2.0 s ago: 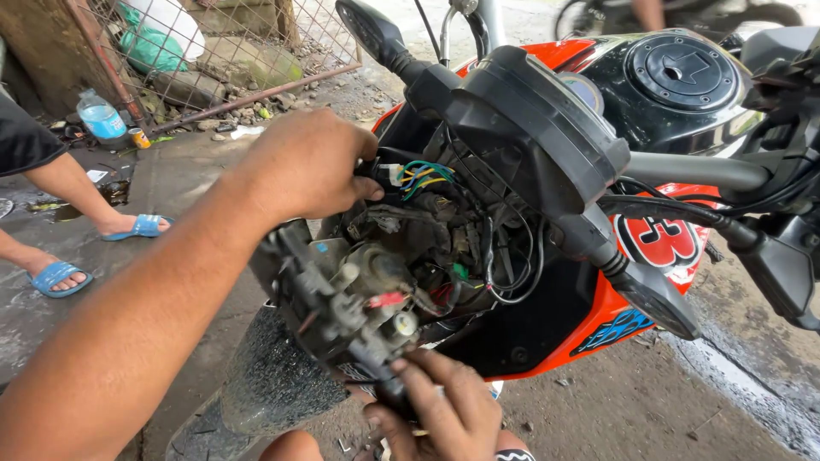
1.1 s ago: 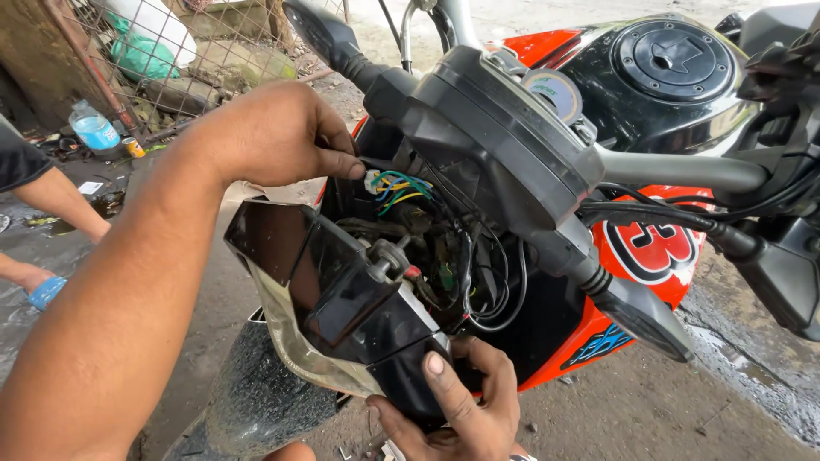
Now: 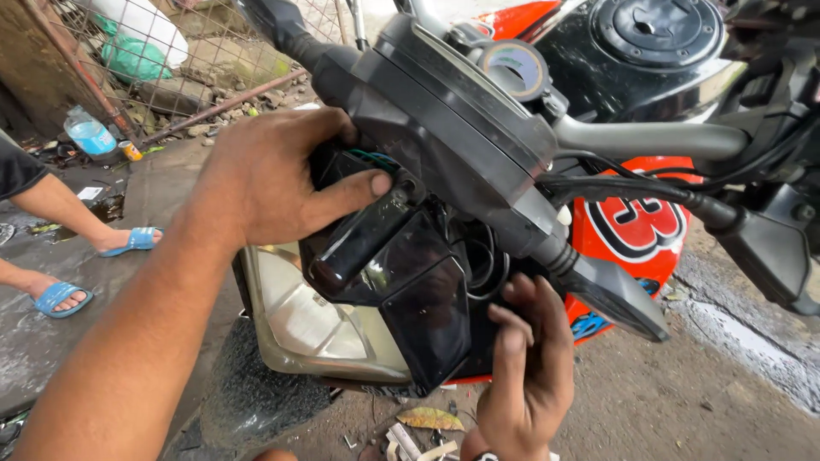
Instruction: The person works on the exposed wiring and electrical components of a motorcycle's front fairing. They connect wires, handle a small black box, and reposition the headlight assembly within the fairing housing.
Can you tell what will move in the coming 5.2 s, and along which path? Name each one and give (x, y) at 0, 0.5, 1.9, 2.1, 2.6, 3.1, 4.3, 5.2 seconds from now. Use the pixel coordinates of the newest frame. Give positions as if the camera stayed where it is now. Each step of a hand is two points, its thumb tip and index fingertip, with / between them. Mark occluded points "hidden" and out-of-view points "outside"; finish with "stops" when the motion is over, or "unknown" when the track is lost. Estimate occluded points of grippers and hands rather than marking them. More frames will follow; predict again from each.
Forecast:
headlight assembly with black cowl: (359, 284) (356, 302) (343, 301) (341, 297) (344, 298) (350, 290) (358, 284) (339, 272)
bundle of coloured wires with connector: (372, 159) (353, 170) (360, 175) (356, 167) (355, 173) (357, 170) hidden hidden
left hand: (383, 180)/(345, 151) (338, 243)/(335, 150) (334, 246)/(350, 156) (335, 247)/(347, 155) (334, 245)/(348, 160) (363, 228)/(354, 155) (407, 181)/(341, 153) (275, 190)/(276, 194)
right hand: (501, 334)/(541, 282) (444, 303)/(470, 260) (453, 283)/(443, 247) (449, 269)/(440, 239) (449, 304)/(459, 283) (480, 296)/(472, 256) (421, 308)/(455, 256) (432, 284)/(451, 287)

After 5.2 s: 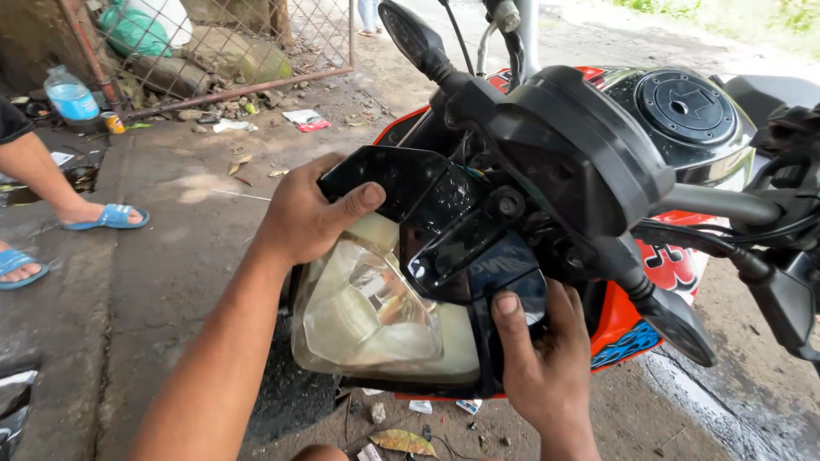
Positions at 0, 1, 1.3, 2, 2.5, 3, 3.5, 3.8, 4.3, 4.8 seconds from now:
headlight assembly with black cowl: (416, 275) (397, 92) (405, 231) (380, 155) (347, 137) (337, 191) (329, 178) (328, 204) (359, 211) (361, 222)
left hand: (377, 189)/(361, 193) (409, 101)/(400, 64) (413, 131)/(400, 109) (383, 127)/(392, 99) (361, 79)/(384, 91) (349, 99)/(380, 103) (360, 105)/(381, 110) (362, 139)/(348, 154) (361, 103)/(393, 100) (356, 147)/(389, 139)

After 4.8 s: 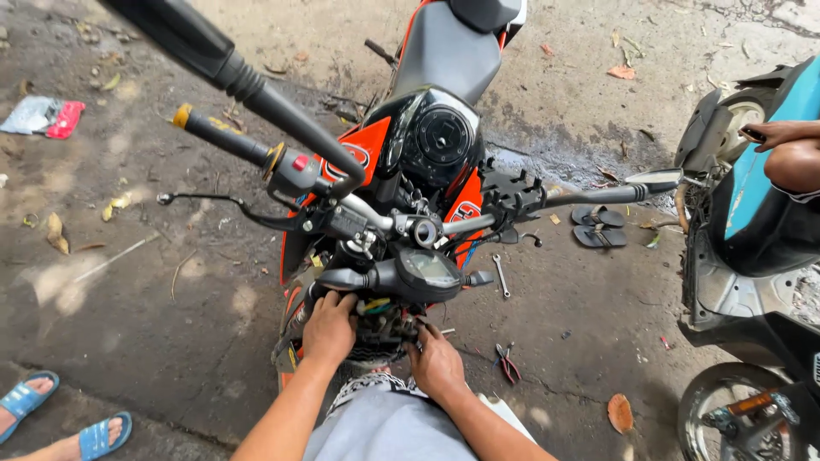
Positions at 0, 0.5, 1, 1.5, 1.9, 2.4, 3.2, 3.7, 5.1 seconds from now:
headlight assembly with black cowl: (381, 342) (380, 341) (373, 325) (373, 322) (372, 320) (375, 328) (352, 331) (356, 328) (356, 325)
left hand: (352, 318)/(355, 300) (354, 316)/(337, 296) (335, 258)/(333, 254) (354, 323)/(331, 276) (350, 314)/(327, 272) (357, 331)/(344, 308) (327, 309)/(316, 300) (341, 289)/(327, 249) (358, 315)/(323, 277)
right hand: (406, 344)/(416, 324) (411, 325)/(426, 315) (423, 305)/(434, 306) (421, 298)/(436, 297) (420, 295)/(437, 291) (417, 303)/(432, 304) (379, 349)/(398, 328) (383, 344)/(397, 321) (387, 316)/(394, 307)

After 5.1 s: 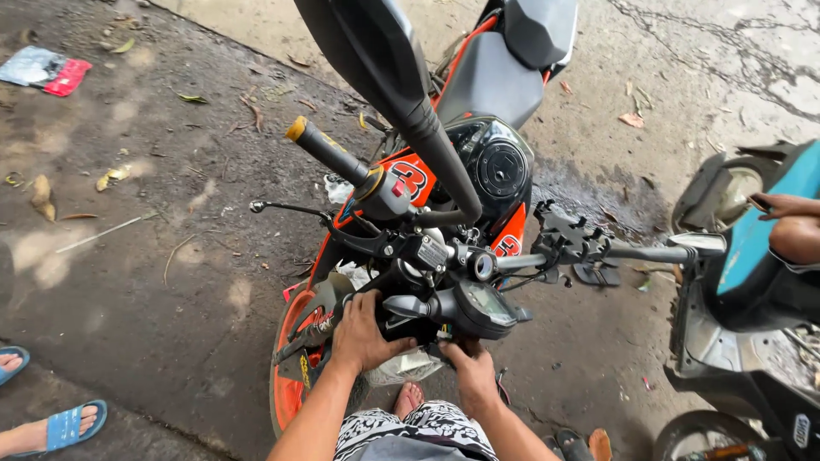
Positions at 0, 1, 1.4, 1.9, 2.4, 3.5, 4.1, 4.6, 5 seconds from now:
headlight assembly with black cowl: (410, 350) (396, 353) (417, 350) (412, 346) (410, 353) (411, 367) (410, 369) (411, 348) (386, 334)
left hand: (417, 341)/(378, 296) (403, 341)/(380, 269) (409, 346)/(388, 268) (410, 346)/(397, 278) (396, 355)/(381, 272) (401, 333)/(396, 274) (408, 340)/(392, 268) (399, 333)/(391, 264) (393, 322)/(389, 281)
right hand: (443, 344)/(446, 335) (409, 344)/(427, 319) (405, 352)/(427, 317) (382, 378)/(436, 335) (350, 361)/(427, 343) (368, 345)/(431, 334) (366, 341)/(431, 335) (369, 331)/(433, 326) (375, 327)/(425, 314)

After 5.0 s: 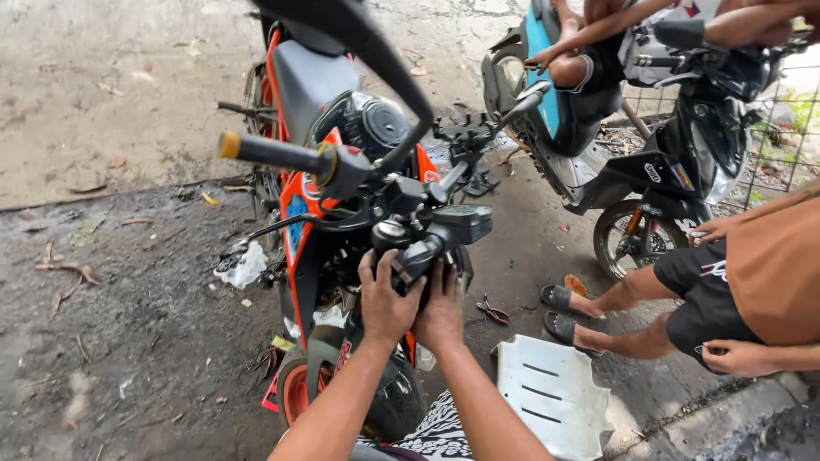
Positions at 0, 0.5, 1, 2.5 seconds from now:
headlight assembly with black cowl: (423, 295) (406, 312) (406, 310) (438, 297)
left hand: (421, 279)/(393, 250) (399, 287)/(376, 265) (389, 298)/(373, 265) (407, 276)/(404, 240)
right hand: (406, 302)/(437, 256) (400, 307)/(437, 258) (398, 308)/(433, 255) (409, 322)/(448, 263)

